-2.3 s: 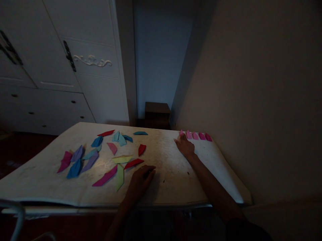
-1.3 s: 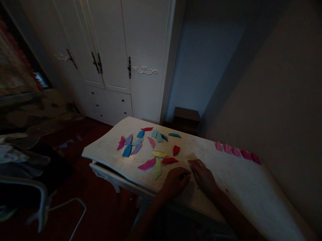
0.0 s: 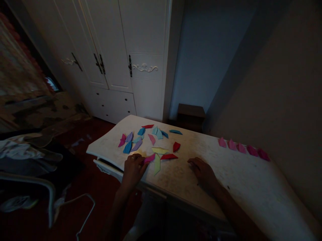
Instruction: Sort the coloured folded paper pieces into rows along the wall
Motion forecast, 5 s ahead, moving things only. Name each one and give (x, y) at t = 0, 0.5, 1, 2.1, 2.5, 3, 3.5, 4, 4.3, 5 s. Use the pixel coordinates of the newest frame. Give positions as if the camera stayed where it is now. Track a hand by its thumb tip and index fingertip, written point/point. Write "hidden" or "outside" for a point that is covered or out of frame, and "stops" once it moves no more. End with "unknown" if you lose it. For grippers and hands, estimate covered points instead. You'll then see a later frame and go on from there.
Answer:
long magenta folded paper: (149, 159) (145, 160) (146, 158) (145, 156) (145, 157) (139, 154) (143, 152) stops
light green folded paper: (157, 164) (157, 164) (157, 164) (157, 164) (157, 164) (158, 162) (151, 155) (150, 155) (150, 154) (150, 152)
short red folded paper: (176, 147) (176, 147) (176, 147) (176, 147) (176, 147) (176, 147) (176, 147) (176, 147) (176, 147) (252, 155)
left hand: (148, 162)/(146, 159) (146, 163)/(144, 159) (141, 160)/(142, 155) (140, 158)/(139, 156) (139, 158)/(137, 154) (155, 165)/(155, 160) (153, 161)/(154, 159) (152, 161)/(152, 159) (151, 161)/(151, 159) (152, 160)/(150, 156)
right hand: (191, 163)/(187, 163) (190, 165)/(186, 164) (191, 165)/(186, 164) (189, 170)/(183, 166) (187, 174)/(180, 170) (186, 172)/(180, 170) (186, 171)/(181, 170) (183, 153)/(174, 145) (181, 150)/(176, 147) (247, 158)/(246, 154)

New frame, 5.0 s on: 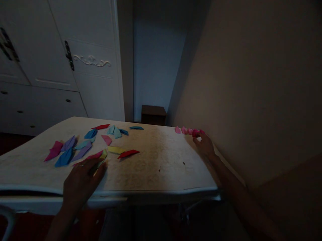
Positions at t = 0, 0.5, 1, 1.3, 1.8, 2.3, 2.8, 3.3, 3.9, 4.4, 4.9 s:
light green folded paper: (103, 156) (104, 155) (103, 156) (103, 159) (99, 162) stops
short red folded paper: (196, 134) (206, 140) stops
blue folded paper: (64, 158) (64, 158) (64, 158) (64, 158) (64, 158) (65, 159) (57, 160) (54, 162) stops
pale turquoise folded paper: (117, 133) (117, 133) (117, 133) (117, 133) (117, 133) (117, 133) (117, 133) (117, 133) (117, 133) (117, 136) (120, 143)
left hand: (105, 164)/(103, 161) (105, 162)/(104, 162) (105, 164)/(103, 162) (103, 166)/(101, 160) (49, 164)/(51, 160) (70, 159)/(67, 152) (68, 159)/(67, 153) (87, 165)/(90, 160) (84, 166)/(86, 158) (114, 143)/(115, 136) (116, 146)/(118, 146)
right hand: (194, 138)/(193, 135) (205, 141)/(208, 143) (202, 140)/(206, 138) (180, 148)/(179, 149) (162, 166)/(160, 166) stops

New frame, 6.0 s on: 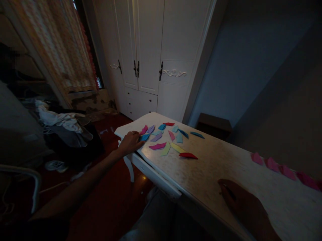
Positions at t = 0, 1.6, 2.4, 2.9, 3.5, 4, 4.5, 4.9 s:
blue folded paper: (144, 137) (295, 182) (319, 197) (317, 195) (318, 197) stops
left hand: (144, 142)/(143, 138) (295, 180)/(286, 183) outside/(311, 187) outside/(316, 195) (318, 197)/(310, 190) (202, 176)/(194, 181) (196, 170)/(184, 174) (191, 159)/(183, 167)

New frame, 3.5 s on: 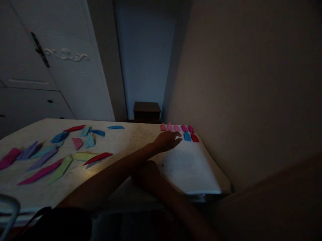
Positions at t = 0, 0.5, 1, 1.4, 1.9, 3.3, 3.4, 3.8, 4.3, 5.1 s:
pale turquoise folded paper: (89, 141) (89, 141) (89, 141) (89, 141) (88, 143) hidden hidden (176, 135) (177, 138) (177, 138)
left hand: (181, 140)/(180, 138) (109, 176)/(100, 189) (96, 178)/(79, 193) (86, 168)/(77, 185) (82, 168)/(79, 183) (85, 166)/(79, 184) (85, 166)/(79, 185) (87, 167)/(82, 184) (86, 167)/(80, 185) (53, 152)/(44, 167)
right hand: (133, 171)/(132, 170) (130, 167)/(128, 167) (100, 144)/(100, 137) (101, 136)/(98, 133) (89, 146)/(90, 140) unknown

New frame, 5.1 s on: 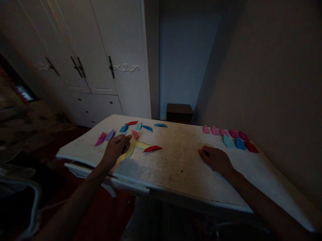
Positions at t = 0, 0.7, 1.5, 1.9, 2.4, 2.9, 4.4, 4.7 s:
blue folded paper: (124, 129) (124, 129) (125, 128) (123, 127) (123, 130) (126, 128) (215, 138) (214, 137)
left hand: (131, 137)/(126, 146) (111, 130)/(114, 127) (124, 131)/(125, 123) (121, 133)/(123, 121) (123, 129)/(125, 125) (125, 133)/(125, 127) (214, 137)/(211, 137) (213, 135)/(210, 137)
right hand: (199, 151)/(203, 157) (198, 152)/(203, 158) (199, 151)/(204, 158) (199, 151)/(204, 157) (199, 151)/(203, 157) (199, 151)/(204, 157) (200, 150)/(199, 152) (199, 150)/(199, 152)

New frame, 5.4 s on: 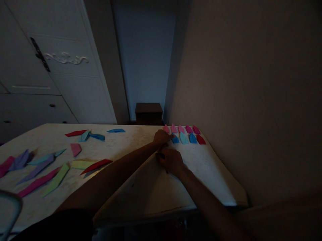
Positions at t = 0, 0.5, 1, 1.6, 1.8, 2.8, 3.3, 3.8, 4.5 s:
pale turquoise folded paper: (85, 136) (85, 136) (85, 136) (85, 136) (85, 136) (85, 136) (82, 141) (111, 130) (164, 137)
left hand: (175, 136)/(170, 141) (173, 144)/(173, 137) (171, 142)/(172, 138) (160, 150)/(161, 148) (148, 165)/(151, 163) (100, 181)/(104, 181) (92, 179)/(97, 178) (90, 177)/(97, 175) (93, 175)/(97, 174)
right hand: (158, 155)/(159, 156) (159, 155)/(160, 158) (165, 147)/(167, 151) (182, 145)/(182, 145) (183, 146)/(183, 144) (82, 144)/(83, 136) (80, 144)/(87, 144) (110, 132)/(113, 132) (165, 141)/(163, 137)

